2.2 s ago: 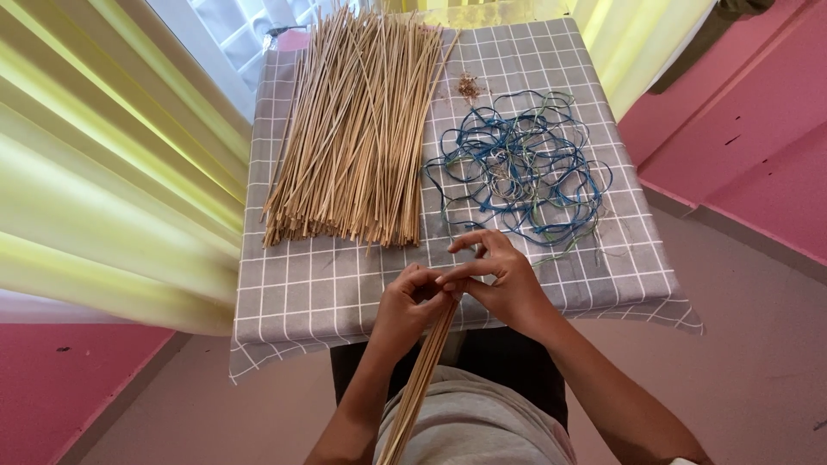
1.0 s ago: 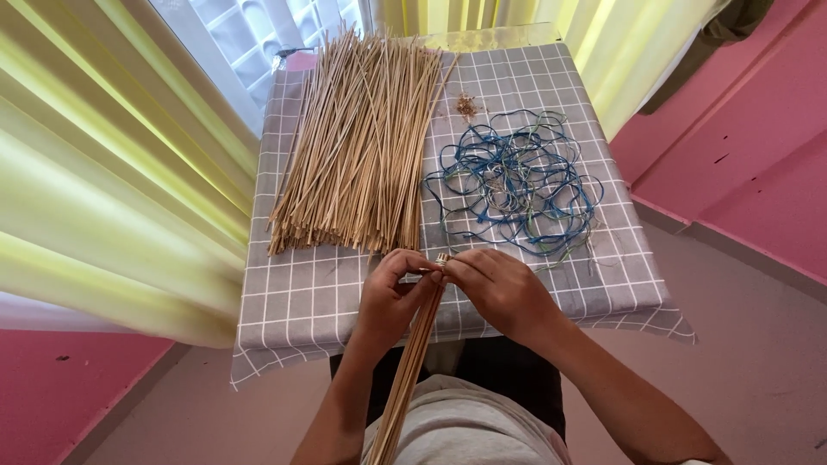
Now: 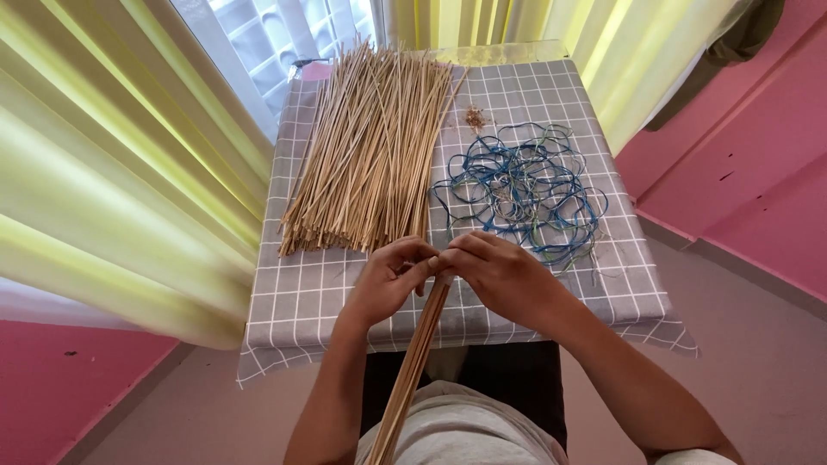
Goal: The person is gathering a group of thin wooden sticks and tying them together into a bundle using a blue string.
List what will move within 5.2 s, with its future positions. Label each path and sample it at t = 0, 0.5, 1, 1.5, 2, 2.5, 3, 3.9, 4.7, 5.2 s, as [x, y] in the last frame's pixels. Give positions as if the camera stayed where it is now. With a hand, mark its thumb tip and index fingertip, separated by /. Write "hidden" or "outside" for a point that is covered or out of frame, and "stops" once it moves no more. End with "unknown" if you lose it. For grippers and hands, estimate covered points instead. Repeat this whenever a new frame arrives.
right hand: [455, 267]/[444, 266] [459, 265]/[448, 261] [463, 257]/[455, 251] [460, 263]/[458, 259] [460, 263]/[457, 258] [457, 270]/[450, 260] [453, 275]/[454, 265] [464, 264]/[452, 257] stops

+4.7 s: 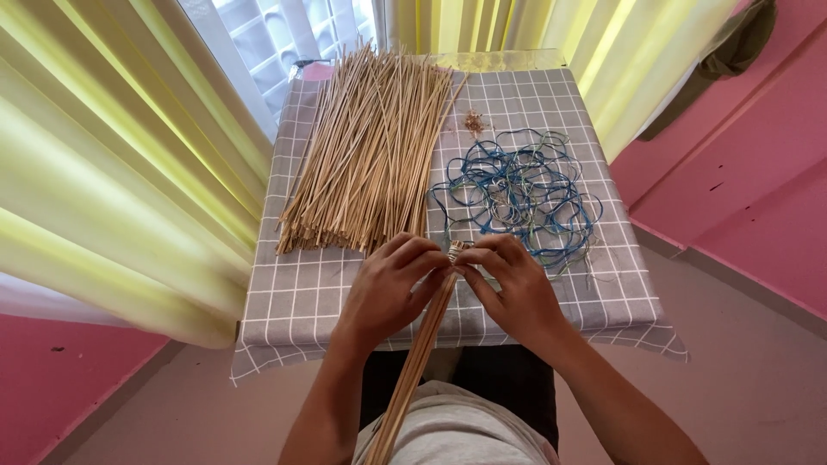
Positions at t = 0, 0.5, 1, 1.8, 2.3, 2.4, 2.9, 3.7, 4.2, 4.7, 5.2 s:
tied bundle of thin wooden sticks: [411, 378] [412, 375] [417, 376] [416, 375] [416, 376] [417, 376] [418, 376] [424, 374] [426, 403] [381, 333] [583, 159]
left hand: [445, 265]/[449, 269] [454, 254]/[448, 266] [451, 262]/[453, 273] [449, 260]/[444, 266] [452, 281]/[452, 275] [453, 278]/[455, 273] [451, 273]/[457, 271] [470, 275]/[472, 281] [527, 343]/[557, 354] [539, 430]/[549, 428] [560, 346]/[564, 339]
right hand: [463, 265]/[456, 257] [458, 271]/[455, 259] [450, 276]/[457, 266] [463, 279]/[467, 269] [462, 279]/[470, 277] [465, 280]/[471, 277] [468, 282]/[470, 277] [489, 288]/[489, 284] [450, 345]/[429, 384] [451, 383]/[425, 382] [584, 210]/[571, 207]

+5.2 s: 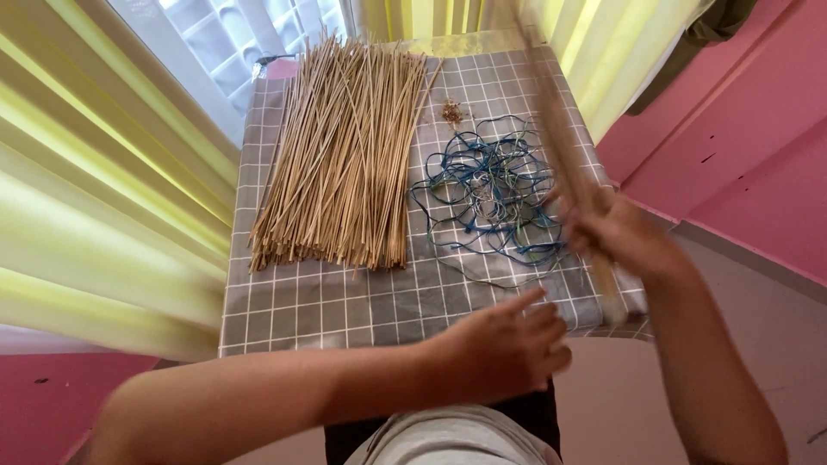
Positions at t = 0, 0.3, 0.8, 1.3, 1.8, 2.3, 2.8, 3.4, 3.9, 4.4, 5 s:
tied bundle of thin wooden sticks: [563, 155] [621, 90] [570, 111] [555, 119] [554, 118] [556, 117] [562, 120] [555, 118] stops
loose bunch of thin wooden sticks: hidden hidden hidden hidden hidden hidden hidden hidden [344, 123] [384, 105] [409, 76]
left hand: [550, 361]/[554, 353] [620, 419]/[651, 423] [565, 389]/[587, 389] [476, 340]/[474, 358] [465, 355]/[463, 371] [414, 295]/[416, 294] [365, 195]/[357, 199] [370, 182]/[357, 188] [366, 141]/[370, 146] [371, 140]/[376, 142] [366, 180]/[358, 187]
right hand: [568, 209]/[555, 205] [611, 122]/[615, 118] [567, 132]/[580, 126] [551, 131]/[558, 115] [547, 126]/[563, 117] [557, 117]/[567, 117] [561, 126]/[575, 120] [437, 137]/[434, 125] [373, 168]/[367, 175] [399, 159]/[391, 159] [419, 150]/[409, 146]

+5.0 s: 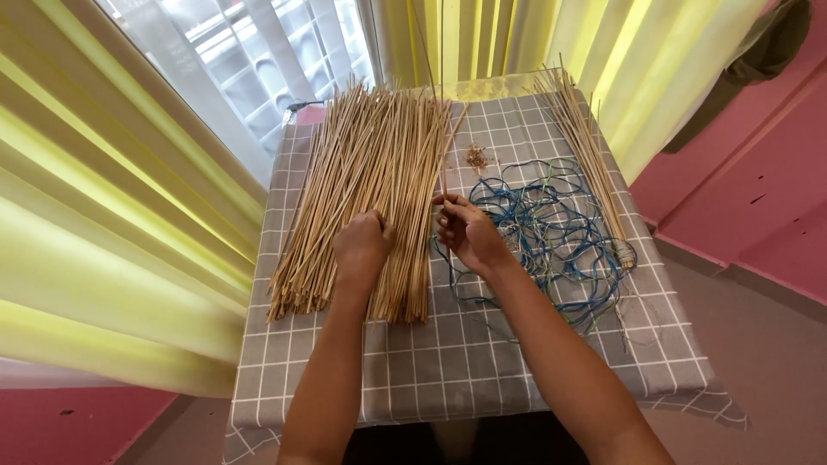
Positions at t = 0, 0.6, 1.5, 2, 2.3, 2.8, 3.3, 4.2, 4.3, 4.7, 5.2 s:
loose bunch of thin wooden sticks: [437, 132] [436, 140] [401, 155] [405, 154] [422, 149] [375, 160] [408, 158] [445, 146] [437, 148] [394, 167] [439, 150]
left hand: [390, 231]/[382, 238] [387, 219]/[381, 224] [345, 227]/[332, 222] [334, 226]/[329, 229] [321, 206]/[318, 208] [398, 204]/[396, 202] [384, 206]/[381, 208] [366, 200]/[365, 203] [373, 198]/[373, 199] [388, 202]/[391, 205] [384, 230]/[367, 224]
right hand: [446, 204]/[435, 200] [444, 209]/[435, 205] [435, 212]/[421, 219] [437, 211]/[426, 219] [447, 203]/[430, 213] [434, 211]/[421, 220] [425, 221]/[419, 227] [446, 208]/[436, 210] [443, 208]/[430, 214] [416, 227]/[411, 237] [439, 207]/[433, 222]

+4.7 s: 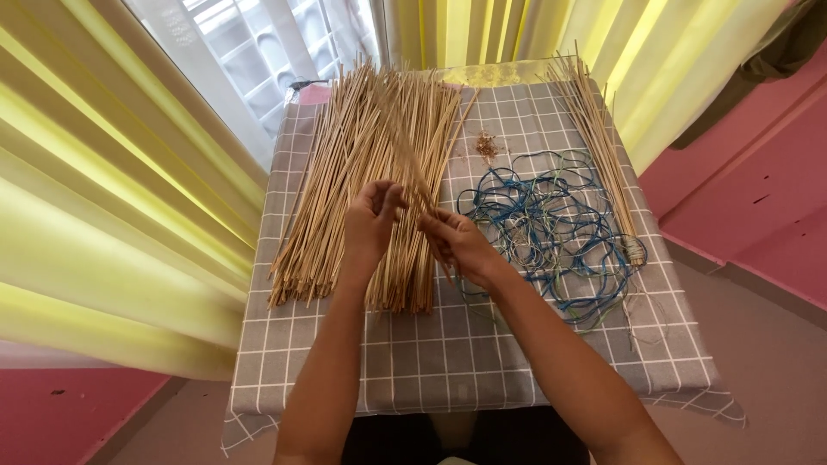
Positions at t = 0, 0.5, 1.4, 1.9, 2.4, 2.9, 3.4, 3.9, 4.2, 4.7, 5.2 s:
loose bunch of thin wooden sticks: [404, 152] [452, 136] [434, 144] [432, 146] [450, 139] [400, 149] [444, 143] [445, 139] [400, 148] [445, 142] [437, 141]
left hand: [397, 189]/[399, 192] [389, 217]/[372, 210] [376, 180]/[373, 177] [388, 208]/[379, 210] [377, 213]/[371, 216] [406, 195]/[403, 195] [378, 220]/[371, 226] [369, 182]/[370, 182] [400, 186]/[398, 186] [408, 227]/[394, 231] [400, 197]/[402, 198]
right hand: [425, 216]/[419, 226] [449, 196]/[442, 211] [440, 206]/[429, 213] [434, 208]/[429, 215] [449, 199]/[441, 210] [415, 227]/[416, 233] [439, 204]/[433, 217] [442, 201]/[431, 209] [415, 227]/[407, 235] [439, 205]/[432, 222] [442, 200]/[428, 214]

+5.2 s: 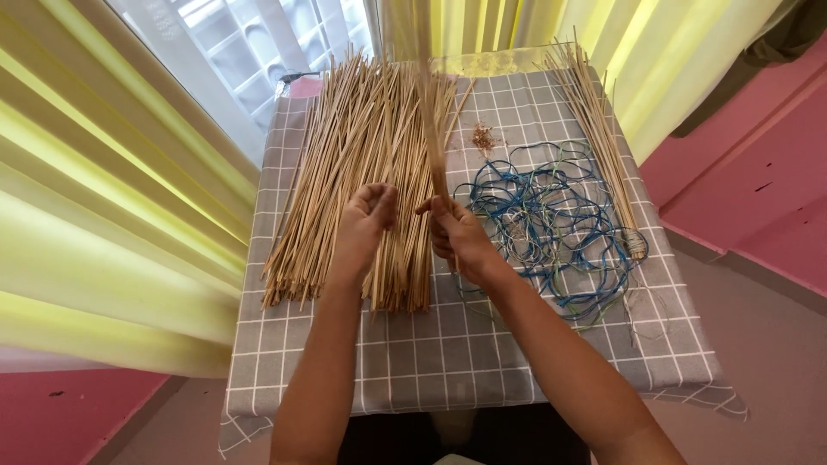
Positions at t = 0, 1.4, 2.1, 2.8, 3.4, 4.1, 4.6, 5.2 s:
loose bunch of thin wooden sticks: [432, 134] [416, 147] [450, 130] [423, 136] [453, 125] [452, 124] [452, 125] [445, 128]
left hand: [394, 194]/[396, 195] [391, 183]/[385, 179] [372, 207]/[366, 211] [395, 183]/[396, 188] [408, 141]/[393, 146] [392, 79]/[393, 83] [354, 93]/[347, 98] [351, 140]/[339, 147]
right hand: [437, 196]/[423, 210] [425, 210]/[410, 216] [443, 192]/[432, 203] [425, 206]/[424, 214] [446, 191]/[437, 201] [448, 190]/[422, 193] [442, 194]/[430, 210] [442, 189]/[435, 217]

